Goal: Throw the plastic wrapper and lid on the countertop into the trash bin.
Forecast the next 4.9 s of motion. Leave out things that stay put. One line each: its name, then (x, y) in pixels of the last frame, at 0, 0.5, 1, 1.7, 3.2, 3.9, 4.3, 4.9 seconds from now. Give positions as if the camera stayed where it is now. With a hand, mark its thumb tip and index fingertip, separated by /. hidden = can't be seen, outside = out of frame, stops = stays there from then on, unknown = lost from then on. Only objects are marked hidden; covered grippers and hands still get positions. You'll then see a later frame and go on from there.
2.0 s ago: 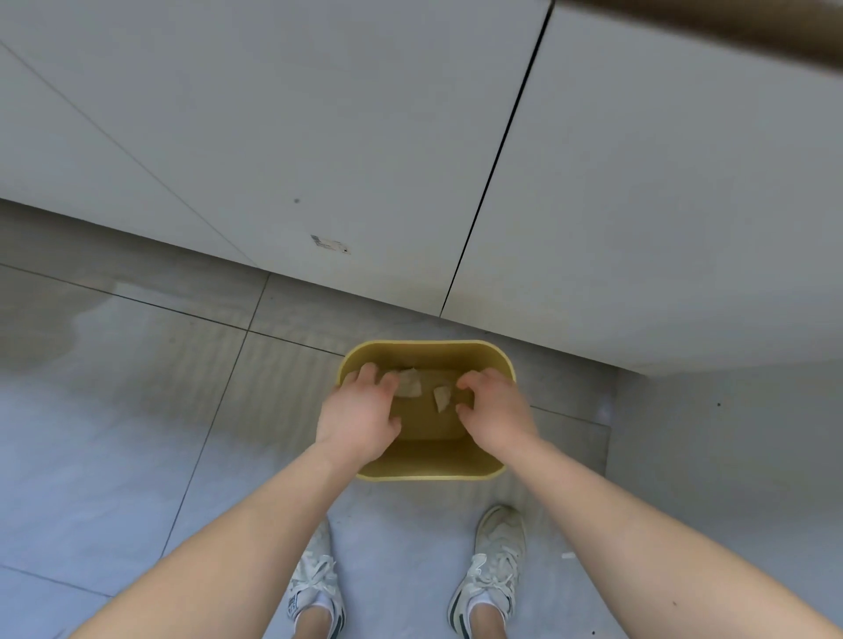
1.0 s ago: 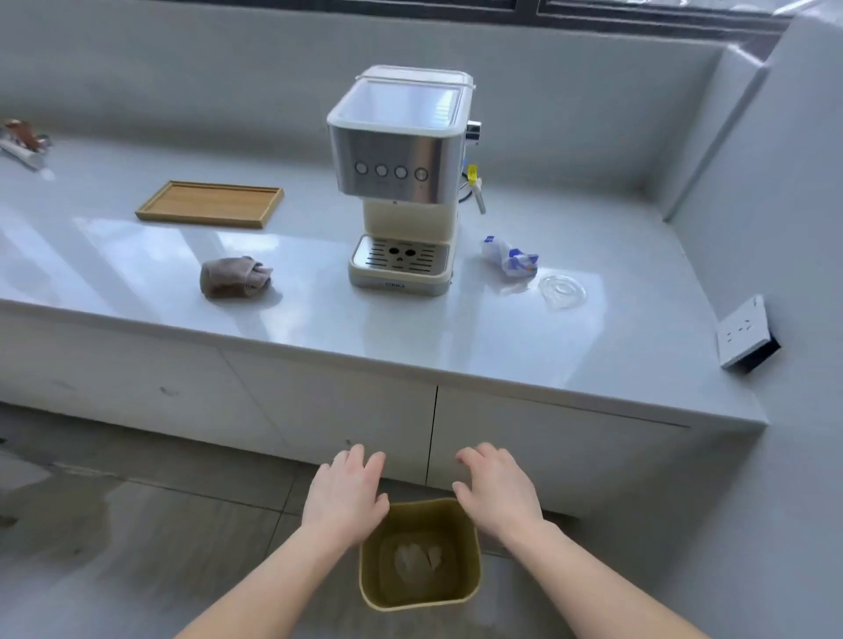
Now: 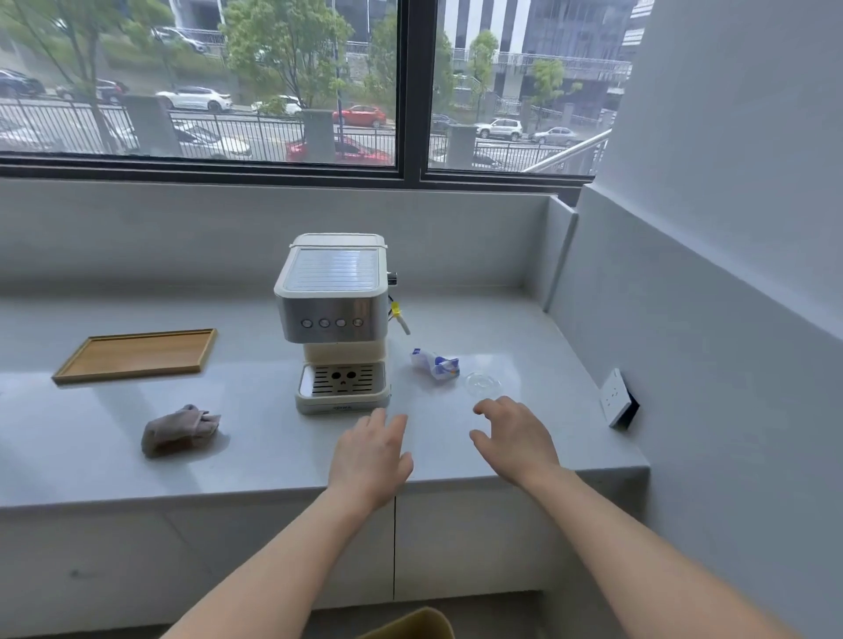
white and blue plastic wrapper: (436, 366) (436, 366) (442, 361) (441, 368) (428, 396) (412, 511) (385, 596) outside
clear plastic lid: (482, 386) (482, 386) (482, 386) (476, 376) (488, 411) (463, 502) (444, 583) outside
left hand: (406, 448)/(399, 422) (442, 387)/(433, 371) (449, 363)/(440, 345) (436, 364)/(441, 365) (417, 393)/(422, 396) (399, 508)/(402, 510) (371, 591)/(373, 602) outside
right hand: (477, 425)/(477, 405) (493, 380)/(492, 367) (465, 392)/(476, 368) (469, 388)/(479, 366) (479, 427)/(497, 400) (453, 526)/(468, 479) (434, 612)/(451, 555) outside

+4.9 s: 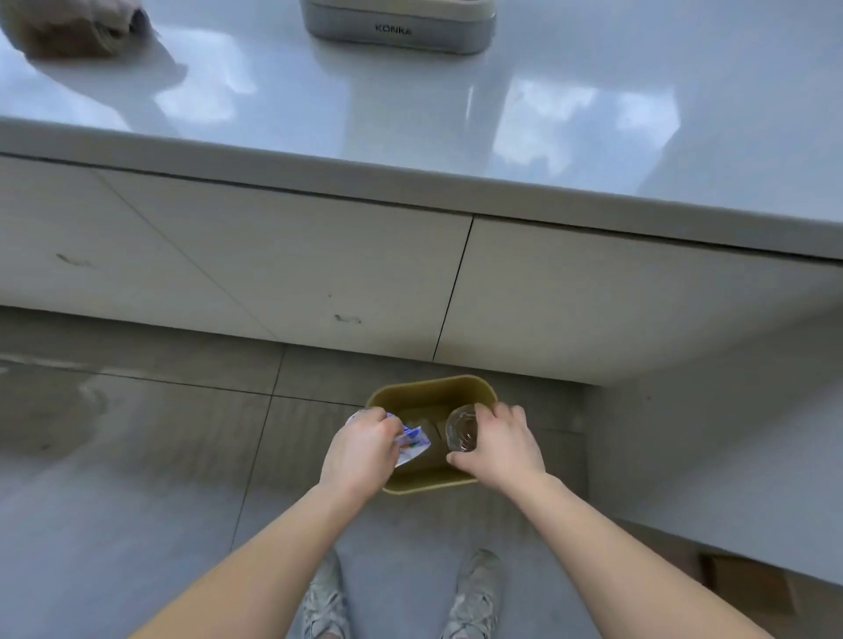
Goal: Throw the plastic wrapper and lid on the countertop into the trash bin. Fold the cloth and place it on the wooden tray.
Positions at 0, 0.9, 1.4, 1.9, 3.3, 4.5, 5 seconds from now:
white and blue plastic wrapper: (400, 439) (406, 410) (407, 426) (407, 426) hidden hidden hidden
left hand: (395, 433)/(396, 434) (411, 437)/(417, 421) (399, 432)/(405, 409) (390, 417)/(393, 391) unknown
right hand: (445, 450)/(472, 409) (440, 440)/(456, 401) (449, 432)/(465, 402) (454, 413)/(470, 379) unknown

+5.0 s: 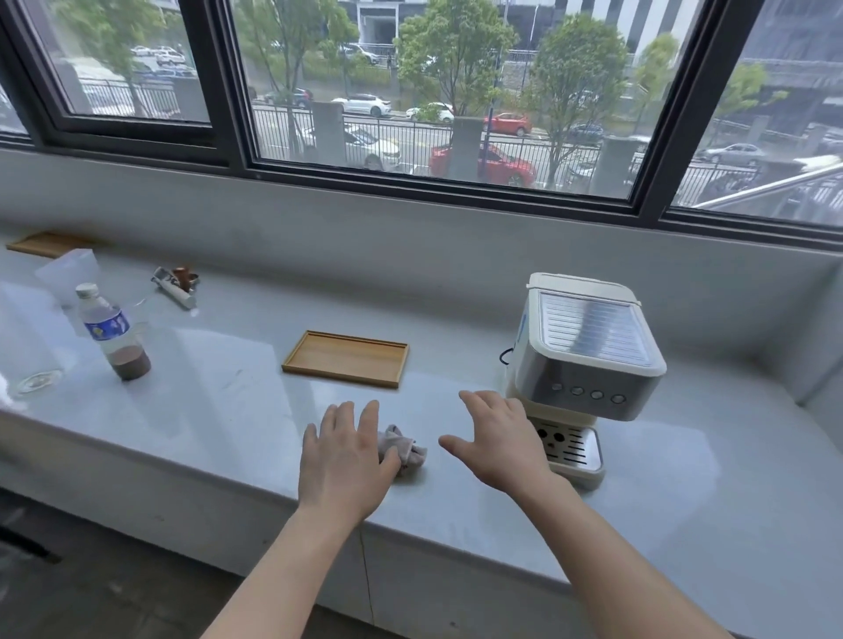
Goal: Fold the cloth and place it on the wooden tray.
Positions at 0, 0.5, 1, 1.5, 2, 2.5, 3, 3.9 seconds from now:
gray-brown cloth: (398, 449) (398, 449) (391, 448) (387, 453) (353, 421) (331, 368) (343, 345) (355, 355)
left hand: (392, 439)/(369, 398) (358, 402)/(352, 364) (372, 439)/(377, 408) (374, 448)/(380, 439) (334, 417)/(329, 411) (309, 364)/(313, 357) (323, 339)/(331, 332) (337, 347)/(347, 340)
right hand: (442, 432)/(463, 388) (395, 407)/(423, 376) (385, 460)/(405, 424) (389, 461)/(395, 440) (363, 419)/(362, 414) (336, 369)/(338, 365) (340, 349)/(347, 342) (357, 355)/(360, 348)

